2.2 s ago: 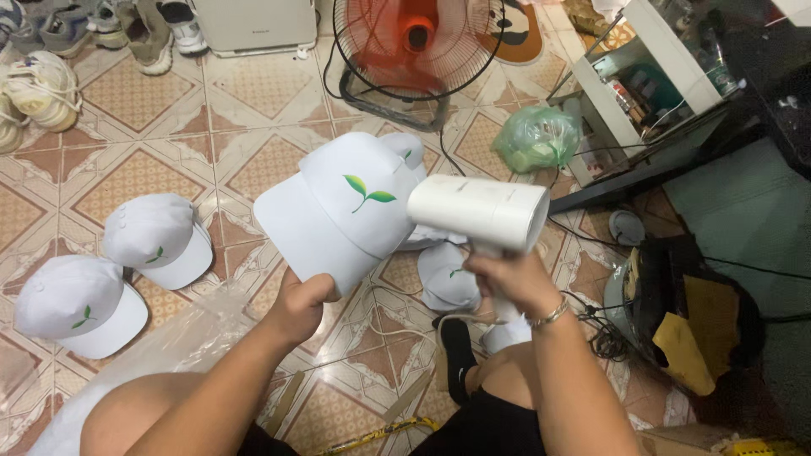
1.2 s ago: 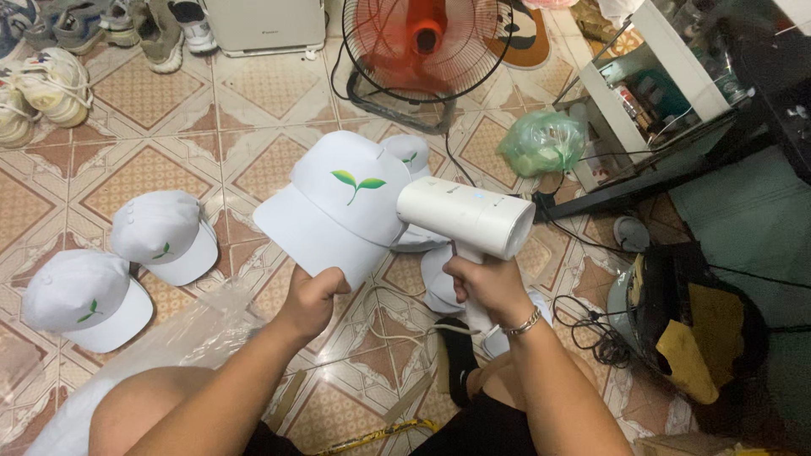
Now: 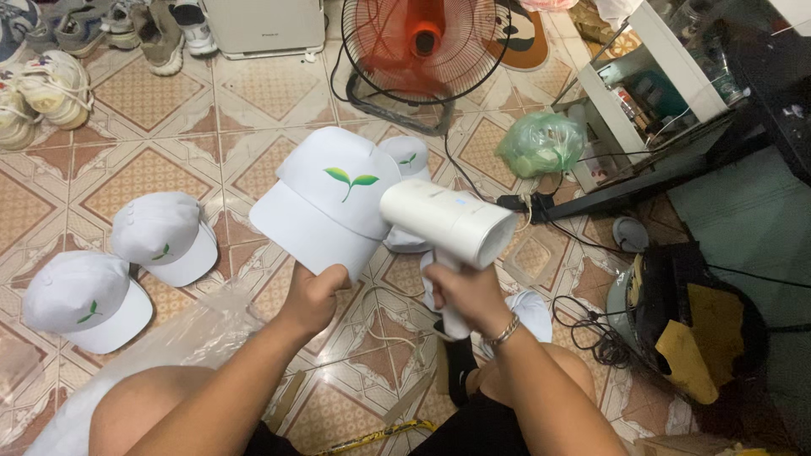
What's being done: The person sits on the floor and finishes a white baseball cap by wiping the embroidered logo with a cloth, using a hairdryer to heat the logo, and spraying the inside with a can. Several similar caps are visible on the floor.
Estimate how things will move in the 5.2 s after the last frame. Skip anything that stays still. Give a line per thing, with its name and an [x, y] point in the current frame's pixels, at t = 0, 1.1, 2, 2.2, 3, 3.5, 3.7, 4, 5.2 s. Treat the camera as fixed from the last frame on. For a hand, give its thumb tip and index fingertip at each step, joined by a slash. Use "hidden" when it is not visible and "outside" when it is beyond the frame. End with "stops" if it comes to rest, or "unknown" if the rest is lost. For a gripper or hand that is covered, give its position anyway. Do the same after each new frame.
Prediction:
white baseball cap with green sprout logo: [329, 203] [318, 193] [325, 199] [318, 197] [377, 214] [381, 216] [354, 198] [359, 181] [377, 204]
white handheld steamer (hairdryer-like): [449, 228] [450, 228] [450, 230] [439, 241] [529, 197] [535, 198] [528, 202] [447, 231] [417, 281]
green striped watermelon plush toy: hidden hidden hidden hidden hidden hidden [298, 163] [301, 156] [332, 189]
left hand: [340, 272]/[349, 272] [335, 276]/[342, 276] [343, 274]/[339, 285] [336, 274]/[335, 284] [353, 290]/[372, 259] [347, 279]/[366, 252] [339, 268]/[343, 234] [349, 268]/[354, 241] [356, 282]/[366, 213]
right hand: [426, 274]/[432, 268] [420, 275]/[426, 273] [423, 274]/[428, 277] [419, 285]/[422, 287] [494, 211]/[490, 214] [496, 217]/[493, 204] [491, 218]/[481, 223] [431, 265]/[439, 250] [429, 297]/[424, 268]

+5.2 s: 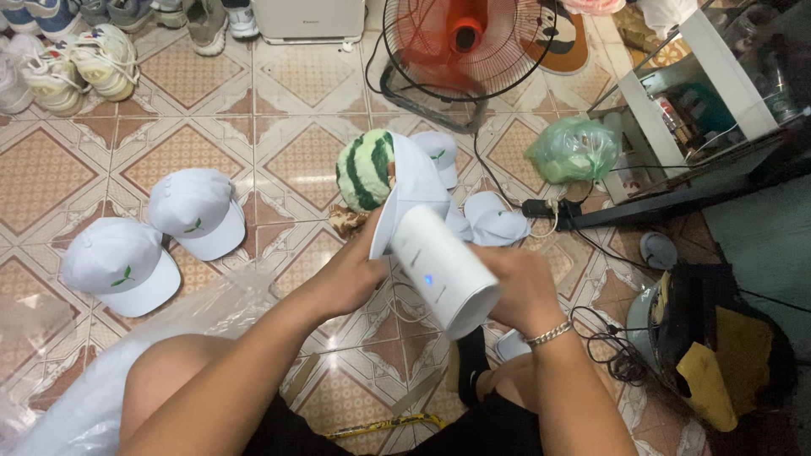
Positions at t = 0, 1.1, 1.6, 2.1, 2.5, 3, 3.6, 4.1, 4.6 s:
white baseball cap with green sprout logo: [409, 190] [414, 198] [409, 184] [415, 194] [405, 183] [405, 185] [403, 186] [406, 206] [399, 204]
white handheld steamer (hairdryer-like): [444, 271] [435, 285] [443, 272] [435, 288] [501, 222] [508, 212] [501, 215] [521, 208] [512, 223]
left hand: [383, 267]/[398, 198] [389, 273]/[401, 199] [377, 266]/[386, 192] [383, 268]/[386, 197] [380, 267]/[383, 186] [378, 267]/[383, 189] [379, 269]/[382, 194] [368, 274]/[380, 199] [359, 270]/[379, 210]
right hand: [454, 288]/[452, 259] [456, 291]/[455, 273] [454, 286]/[455, 267] [454, 292]/[458, 276] [483, 262]/[488, 247] [483, 254]/[487, 247] [481, 257]/[485, 251] [502, 248]/[506, 243] [509, 265]/[509, 251]

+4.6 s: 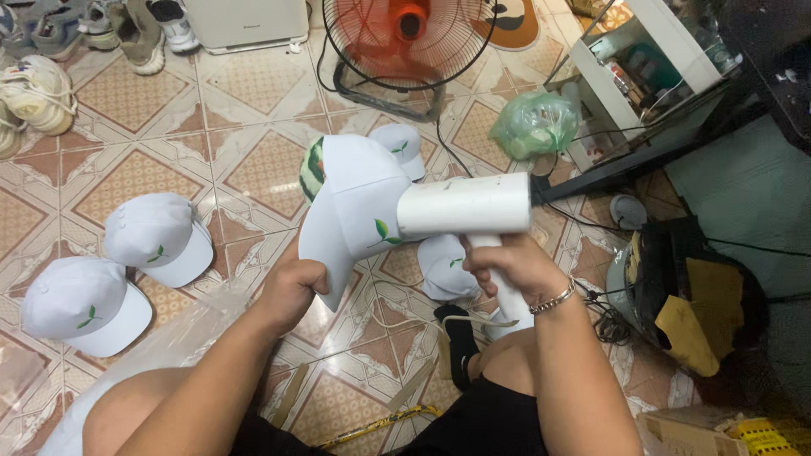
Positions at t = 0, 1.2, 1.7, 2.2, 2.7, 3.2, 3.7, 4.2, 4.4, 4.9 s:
white baseball cap with green sprout logo: [354, 209] [353, 199] [353, 197] [354, 205] [351, 209] [325, 175] [335, 188] [335, 190] [356, 201] [368, 197]
white handheld steamer (hairdryer-like): [469, 212] [440, 216] [415, 250] [466, 198] [462, 202] [510, 180] [446, 208] [455, 202] [509, 180] [503, 191]
green striped watermelon plush toy: [313, 170] [303, 187] [302, 193] [305, 176] [305, 174] hidden hidden hidden hidden hidden
left hand: [320, 281]/[336, 217] [344, 280]/[338, 198] [342, 281]/[339, 202] [330, 282]/[334, 204] [325, 285]/[329, 203] [272, 242]/[304, 188] [294, 248]/[321, 197] [289, 252]/[320, 197] [283, 243]/[325, 196] [372, 280]/[370, 238]
right hand: [471, 253]/[470, 240] [429, 263]/[427, 229] [418, 274]/[415, 242] [450, 243]/[455, 238] [456, 249]/[460, 240] [475, 217]/[479, 212] [424, 247]/[430, 238] [431, 244]/[436, 236] [467, 205]/[471, 197] [461, 206]/[454, 192]

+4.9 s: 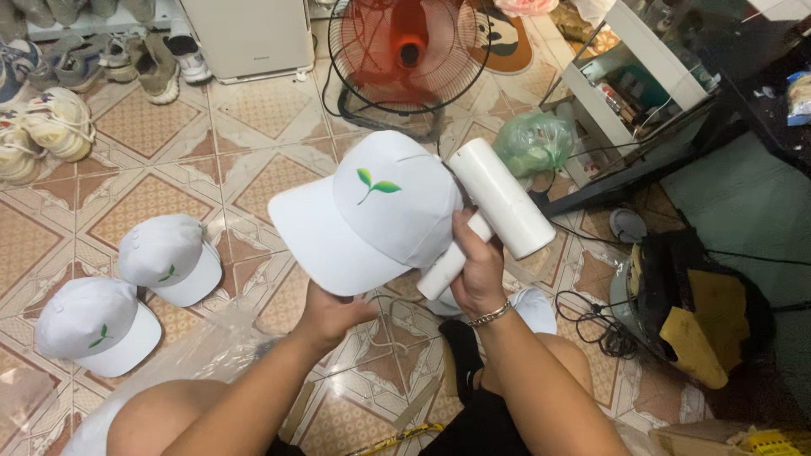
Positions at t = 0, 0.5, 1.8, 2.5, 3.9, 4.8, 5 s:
white baseball cap with green sprout logo: [370, 212] [366, 216] [330, 207] [329, 207] [324, 208] [320, 202] [321, 200]
white handheld steamer (hairdryer-like): [498, 205] [488, 202] [451, 233] [446, 235] [455, 222] [439, 237] [451, 230]
left hand: [374, 291]/[372, 251] [326, 247]/[350, 226] [346, 255]/[360, 248] [349, 256]/[362, 242] [316, 242]/[334, 228] [291, 230]/[315, 214] [287, 229]/[314, 213]
right hand: [458, 219]/[452, 206] [459, 219]/[460, 208] [433, 269]/[439, 259] [431, 268]/[439, 263] [427, 264]/[435, 262] [423, 277]/[429, 262] [430, 267]/[437, 258]

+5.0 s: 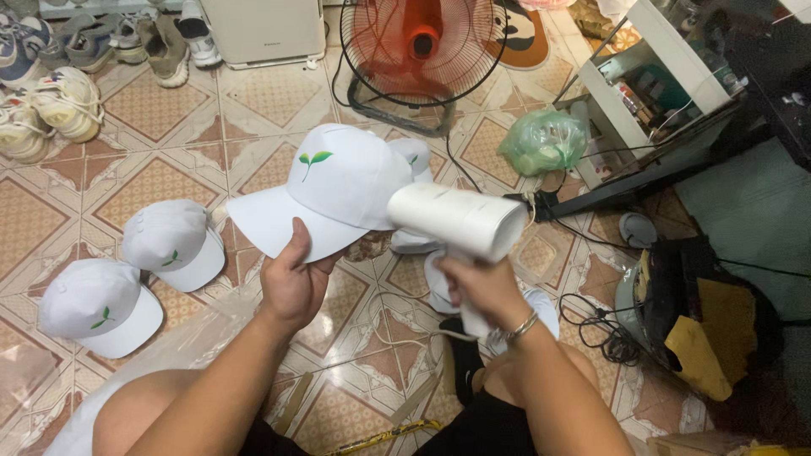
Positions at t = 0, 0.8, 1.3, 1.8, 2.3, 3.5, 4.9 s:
white baseball cap with green sprout logo: [328, 191] [330, 191] [331, 193] [328, 193] [332, 186] [377, 215] [409, 263]
white handheld steamer (hairdryer-like): [459, 228] [466, 222] [455, 231] [446, 243] [470, 218] [516, 202] [516, 203]
left hand: [293, 220]/[321, 204] [292, 219]/[320, 199] [297, 221]/[324, 201] [295, 221]/[322, 200] [287, 216]/[318, 194] [376, 296]/[384, 288] [347, 233]/[360, 239]
right hand: [435, 264]/[443, 256] [437, 267]/[444, 262] [435, 272]/[442, 264] [434, 278]/[441, 264] [441, 263]/[447, 254] [502, 205]/[477, 210] [487, 240]/[470, 210]

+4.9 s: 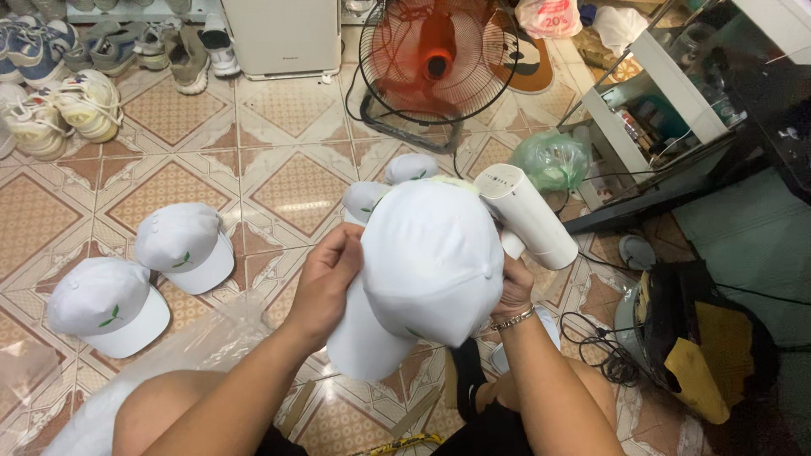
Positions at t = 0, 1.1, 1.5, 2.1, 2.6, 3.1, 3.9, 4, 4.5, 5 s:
white baseball cap with green sprout logo: [421, 272] [366, 238] [365, 235] [369, 234] stops
white handheld steamer (hairdryer-like): [526, 218] [445, 264] [442, 259] [445, 255] [449, 249] [443, 254] [451, 247] [454, 248] [466, 245] [464, 247]
left hand: [365, 240]/[376, 247] [342, 239]/[337, 253] [348, 237]/[342, 252] [353, 239]/[347, 252] [354, 239]/[348, 252] [355, 240]/[350, 254] [355, 242]/[350, 253] stops
right hand: [497, 254]/[480, 223] [439, 304]/[444, 289] [439, 297]/[444, 286] [435, 296]/[440, 284] [433, 297]/[438, 290] [434, 299]/[437, 289] [441, 294]/[445, 277] [444, 293]/[446, 274] [455, 291]/[458, 281] [451, 293]/[453, 280]

